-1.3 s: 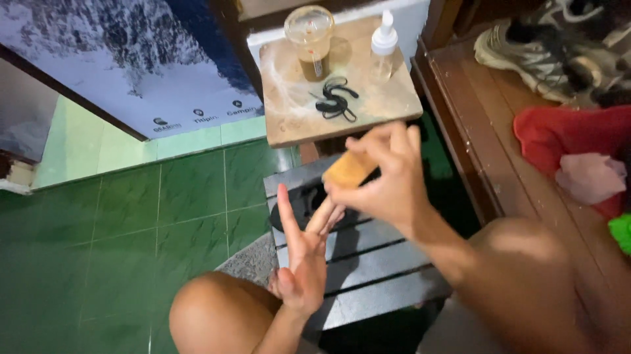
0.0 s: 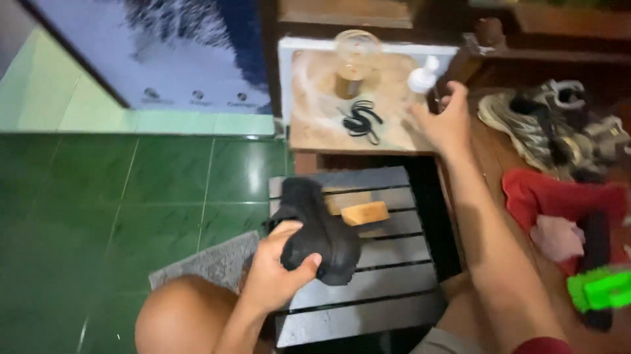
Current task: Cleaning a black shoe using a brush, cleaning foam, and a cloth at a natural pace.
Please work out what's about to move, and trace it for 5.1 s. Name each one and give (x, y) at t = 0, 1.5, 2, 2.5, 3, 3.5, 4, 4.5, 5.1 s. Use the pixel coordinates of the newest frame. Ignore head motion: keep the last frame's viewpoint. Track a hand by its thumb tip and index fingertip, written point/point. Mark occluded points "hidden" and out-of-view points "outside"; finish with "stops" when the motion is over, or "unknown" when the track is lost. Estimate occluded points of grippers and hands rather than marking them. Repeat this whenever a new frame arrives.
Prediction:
black shoe: (315, 231) (289, 214) (277, 219) (277, 217) (285, 217) (279, 217) (282, 221) (271, 229) (281, 215)
clear foam pump bottle: (420, 87) (387, 211) (339, 233) (340, 229) (371, 209) (346, 227) (399, 168) (410, 93) (408, 88)
left hand: (320, 260)/(315, 241) (326, 237)/(313, 225) (316, 239)/(306, 225) (318, 239)/(303, 232) (306, 239)/(302, 215) (306, 235)/(297, 218) (297, 245)/(289, 227) (296, 273)/(290, 255) (293, 243)/(293, 219)
right hand: (410, 111)/(445, 91) (370, 243)/(378, 173) (343, 252)/(317, 213) (339, 252)/(321, 212) (358, 237)/(345, 177) (346, 248)/(330, 207) (388, 180)/(400, 134) (386, 94)/(419, 75) (384, 129)/(419, 112)

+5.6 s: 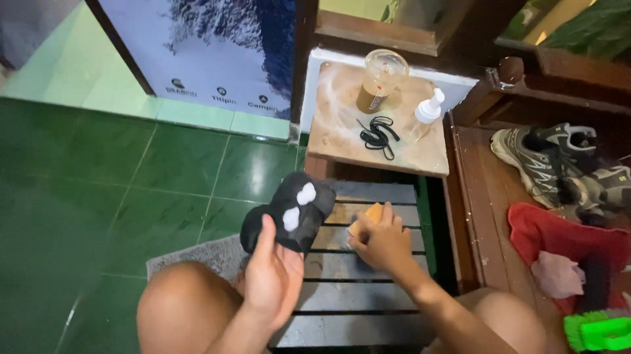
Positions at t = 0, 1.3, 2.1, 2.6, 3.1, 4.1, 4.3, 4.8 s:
black shoe: (291, 214) (317, 210) (317, 206) (323, 204) (333, 207) (332, 205) (331, 206) (339, 206)
wooden shoe brush: (366, 220) (468, 223) (468, 212) (471, 197) (480, 199) (487, 188) (463, 205) (537, 182)
left hand: (265, 215)/(293, 191) (310, 223)/(331, 254) (297, 228)/(331, 255) (293, 228)/(313, 249) (322, 249)/(365, 218) (302, 246)/(354, 206) (312, 258)/(341, 220) (318, 250)/(353, 220)
right hand: (349, 240)/(358, 212) (347, 260)/(379, 217) (348, 247)/(365, 219) (357, 237)/(380, 210) (359, 238)/(381, 204) (372, 214)/(403, 186) (350, 245)/(379, 211) (372, 222)/(402, 195)

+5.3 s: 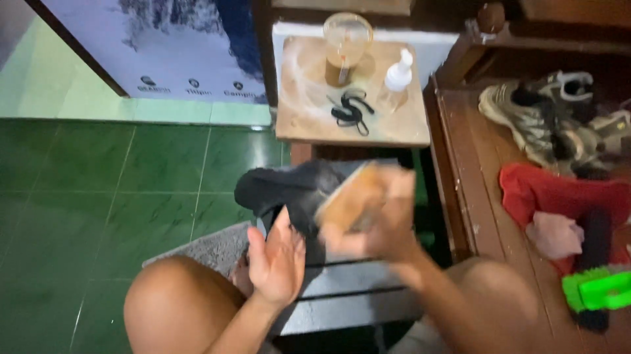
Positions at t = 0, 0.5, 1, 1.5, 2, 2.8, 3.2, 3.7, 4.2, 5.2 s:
black shoe: (294, 191) (295, 195) (315, 208) (312, 194) (308, 200) (309, 240) (313, 240) (308, 237) (313, 225) (316, 236)
wooden shoe brush: (352, 200) (353, 203) (355, 195) (330, 235) (321, 250) (349, 215) (343, 220) (335, 228) (310, 266) (384, 185)
left hand: (252, 228)/(314, 190) (272, 231)/(315, 195) (305, 233)/(308, 219) (303, 226)/(309, 218) (308, 225)/(310, 223) (288, 235)/(276, 246) (287, 240)/(267, 244) (284, 239)/(265, 243) (279, 239)/(270, 247) (277, 244)/(269, 248)
right hand: (323, 230)/(355, 198) (328, 226)/(372, 183) (332, 240)/(339, 198) (319, 277)/(322, 242) (315, 278)/(317, 253) (330, 227)/(348, 203) (328, 236)/(344, 218) (321, 250)/(343, 225) (294, 271)/(313, 243) (363, 193)/(391, 185)

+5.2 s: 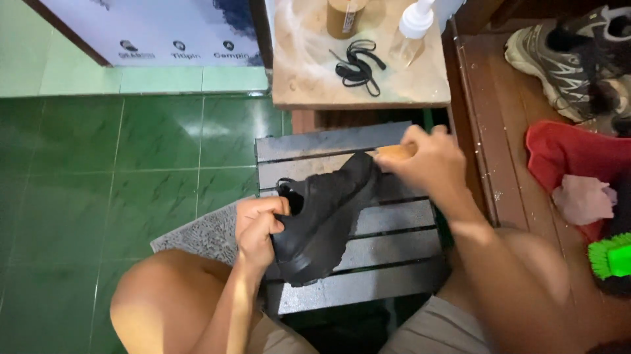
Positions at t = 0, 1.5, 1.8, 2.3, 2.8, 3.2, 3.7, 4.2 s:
black shoe: (323, 216) (320, 230) (312, 200) (311, 187) (301, 187) (305, 195) (307, 189) (311, 189)
wooden shoe brush: (396, 153) (347, 193) (423, 130) (374, 173) (380, 160) (373, 172) (359, 219) (393, 145)
left hand: (281, 227)/(273, 231) (295, 236)/(287, 239) (269, 190)/(284, 186) (286, 276)/(322, 202) (330, 310)/(345, 232) (314, 313)/(344, 220) (300, 312)/(324, 212) (317, 248)/(303, 225)
right hand: (373, 164)/(404, 153) (331, 212)/(350, 178) (409, 135)/(427, 112) (346, 215)/(381, 168) (352, 210)/(366, 167) (341, 203)/(369, 164) (363, 268)/(362, 209) (408, 123)/(382, 138)

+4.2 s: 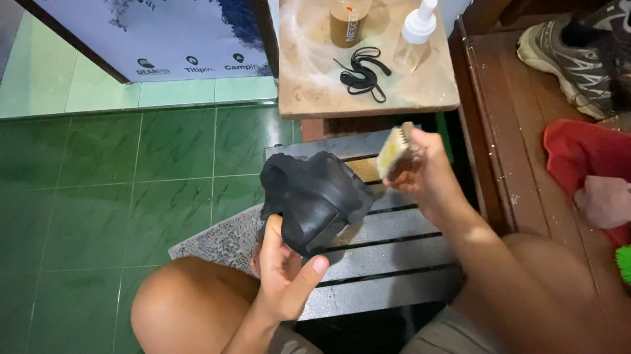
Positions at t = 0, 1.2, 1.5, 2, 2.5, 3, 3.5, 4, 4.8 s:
black shoe: (314, 200) (328, 220) (326, 219) (321, 214) (323, 197) (305, 205) (290, 189) (257, 187) (273, 214)
wooden shoe brush: (398, 151) (372, 176) stops
small pink cloth: (605, 202) (605, 202) (602, 201) outside (354, 181) (298, 200) (302, 254) (321, 289) (327, 226)
left hand: (320, 259)/(307, 235) (324, 289)/(310, 277) (346, 265)/(323, 239) (333, 233)/(328, 247) (311, 259)/(321, 221) (335, 285)/(329, 218) (243, 279)/(300, 220) (271, 224)/(263, 184) (296, 216)/(319, 198)
right hand: (412, 129)/(387, 145) (487, 156)/(500, 143) (608, 198)/outside outside (399, 154)/(389, 138) (316, 213)/(311, 208) (291, 276)/(297, 276) (320, 265)/(319, 287) (344, 210)/(348, 191)

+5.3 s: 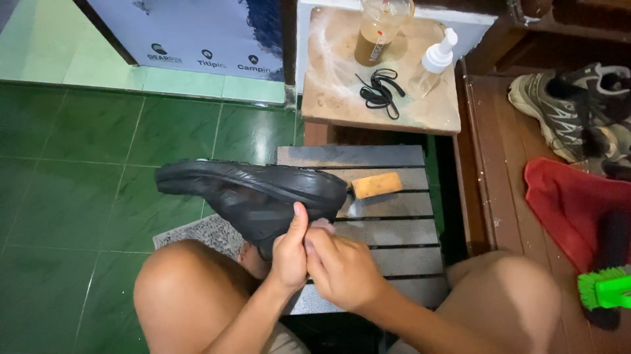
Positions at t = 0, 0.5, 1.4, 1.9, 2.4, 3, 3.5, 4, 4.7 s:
black shoe: (258, 200) (272, 191) (356, 219) (308, 189) (334, 196) (346, 200) (293, 166) (323, 174) (353, 229)
small pink cloth: (321, 229) (409, 182) (385, 176) (353, 188) (370, 185) (405, 172) (344, 231) (366, 204) (392, 167)
left hand: (299, 205)/(330, 226) (322, 199)/(331, 199) (391, 292)/(368, 289) (364, 251)/(350, 212) (269, 239)/(262, 222) (270, 229)/(257, 223) (330, 224)/(307, 226) (341, 223)/(327, 231) (355, 295)/(337, 289)
right hand: (313, 248)/(311, 245) (408, 190)/(407, 183) (386, 175)/(382, 171) (345, 207)/(338, 196) (368, 193)/(367, 183) (399, 165)/(396, 161) (342, 233)/(344, 233) (385, 198)/(381, 188) (397, 161)/(391, 158)

